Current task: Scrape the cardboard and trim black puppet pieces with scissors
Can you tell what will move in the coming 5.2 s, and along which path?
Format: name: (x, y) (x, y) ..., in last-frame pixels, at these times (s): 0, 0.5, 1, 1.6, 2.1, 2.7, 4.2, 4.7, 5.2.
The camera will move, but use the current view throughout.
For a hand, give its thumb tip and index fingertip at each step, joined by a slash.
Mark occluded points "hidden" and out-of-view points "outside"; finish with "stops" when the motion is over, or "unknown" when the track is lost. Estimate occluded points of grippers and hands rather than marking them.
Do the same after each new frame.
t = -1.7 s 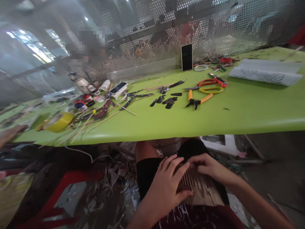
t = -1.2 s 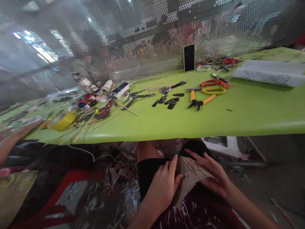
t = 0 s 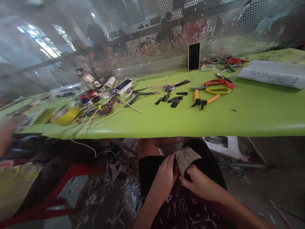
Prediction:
brown corrugated cardboard piece: (186, 160) (185, 160) (183, 161) (181, 160) (183, 160) (181, 159) (174, 120) (170, 96) (170, 95)
red-handled utility knife: (227, 81) (227, 81) (227, 81) (227, 81) (227, 81) (227, 81) (227, 81) (234, 59) (192, 90)
left hand: (175, 168)/(176, 154) (175, 167)/(174, 151) (173, 167)/(171, 153) (173, 164)/(170, 150) (173, 170)/(172, 155) (174, 166)/(174, 155) (168, 118)/(172, 112) (163, 94)/(173, 94) (160, 94)/(176, 88)
right hand: (181, 178)/(175, 177) (179, 177)/(170, 164) unknown

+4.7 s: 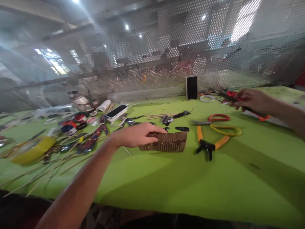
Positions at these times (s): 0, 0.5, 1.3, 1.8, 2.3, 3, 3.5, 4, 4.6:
red-handled utility knife: (238, 99) (194, 135) (196, 140) (194, 138) (193, 139) (193, 140) (192, 143) (192, 143) (190, 146)
left hand: (158, 140)/(170, 138) (154, 135)/(175, 129) (174, 136)/(183, 137) (171, 135)/(183, 135) (172, 136)/(183, 136) (170, 134)/(180, 134) (170, 135)/(179, 135) (171, 135)/(178, 135) (170, 137)/(177, 137)
right hand: (234, 98)/(235, 100) (194, 136)/(188, 135) (195, 139)/(188, 138) (198, 138)/(192, 137) (193, 140)/(190, 141) (194, 141)/(193, 144) (194, 144)/(189, 144) (194, 142)/(190, 144) (193, 145)/(189, 149)

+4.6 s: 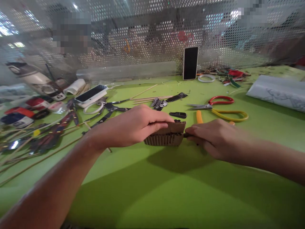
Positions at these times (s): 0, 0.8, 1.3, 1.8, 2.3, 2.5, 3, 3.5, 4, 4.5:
brown corrugated cardboard piece: (166, 135) (172, 138) (159, 146) (161, 148) (161, 147) (161, 147) (158, 146) (150, 124) (154, 116) (165, 121)
red-handled utility knife: (192, 135) (189, 143) (181, 148) (182, 153) (182, 152) (186, 155) (186, 157) (194, 156) (204, 155) (204, 155)
left hand: (166, 126)/(176, 126) (168, 135)/(171, 135) (169, 146)/(158, 149) (166, 146)/(157, 150) (169, 143)/(162, 146) (169, 144)/(160, 148) (167, 143)/(161, 148) (157, 117)/(154, 119) (154, 100)/(153, 110) (157, 108)/(159, 115)
right hand: (197, 134)/(190, 139) (197, 141)/(191, 145) (189, 150)/(181, 154) (192, 157)/(185, 161) (195, 160)/(180, 156) (197, 159)/(186, 160) (199, 159)/(188, 160) unknown

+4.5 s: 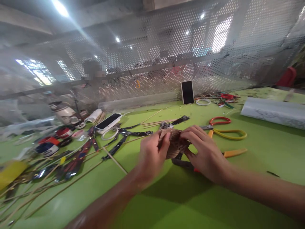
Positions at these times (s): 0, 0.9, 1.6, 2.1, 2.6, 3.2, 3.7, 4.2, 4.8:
brown corrugated cardboard piece: (174, 144) (157, 129) (164, 139) (172, 145) (161, 131) (166, 125) (168, 124) (172, 127) (174, 129)
red-handled utility knife: (196, 169) (196, 169) (196, 169) (196, 169) (197, 164) (193, 135) (195, 137) (199, 134) (196, 133)
left hand: (168, 135)/(169, 139) (151, 120)/(153, 121) (171, 142)/(172, 138) (178, 151)/(179, 149) (157, 125)/(154, 133) (162, 127)/(162, 124) (172, 135)/(169, 120) (173, 136)/(168, 124) (172, 138)/(170, 128)
right hand: (185, 144)/(180, 145) (181, 140)/(181, 146) (196, 188)/(213, 205) unknown

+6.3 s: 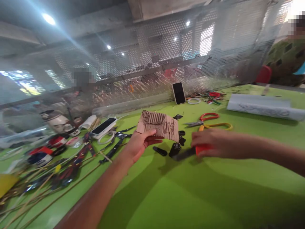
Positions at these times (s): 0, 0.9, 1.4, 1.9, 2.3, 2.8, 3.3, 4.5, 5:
brown corrugated cardboard piece: (159, 125) (162, 137) (166, 138) (169, 135) (165, 137) (162, 132) (154, 128) (156, 126) (159, 127)
red-handled utility knife: (198, 150) (188, 156) (188, 156) (188, 156) (188, 156) (188, 156) (194, 147) (170, 123) (169, 119)
left hand: (158, 132)/(159, 128) (161, 137)/(164, 128) (162, 138)/(162, 131) (166, 136)/(166, 130) (166, 139)/(169, 140) (167, 138)/(167, 138) (150, 127)/(151, 127) (159, 130)/(158, 119) (157, 130)/(156, 120)
right hand: (195, 153)/(194, 152) (167, 134)/(166, 136) (195, 117)/(198, 120) (198, 134)/(201, 137) (166, 131)/(167, 129) (168, 128)/(167, 126) (201, 144)/(196, 144) (174, 120)/(174, 121) (174, 116)/(173, 117)

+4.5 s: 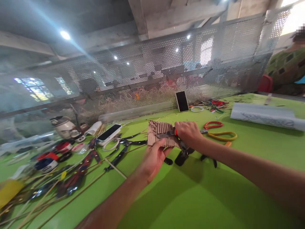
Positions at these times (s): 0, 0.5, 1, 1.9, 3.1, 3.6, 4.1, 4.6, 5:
brown corrugated cardboard piece: (162, 135) (164, 135) (164, 135) (173, 143) (180, 157) (177, 155) (179, 157) (178, 146) (164, 139)
red-handled utility knife: (175, 132) (174, 128) (173, 128) (191, 120) (189, 125) (193, 121) (222, 104) (201, 123) (185, 137)
left hand: (165, 139)/(164, 128) (162, 138)/(161, 129) (162, 139)/(164, 148) (169, 145)/(167, 158) (172, 151)/(169, 158) (170, 149)/(168, 157) (170, 150)/(170, 149) (170, 145)/(172, 139) (169, 143)/(168, 129)
right hand: (179, 128)/(178, 130) (178, 125)/(177, 126) (175, 124)/(175, 124) (184, 123)/(189, 125) (179, 128)/(184, 131) (183, 121)/(186, 125) (205, 101)/(208, 108) unknown

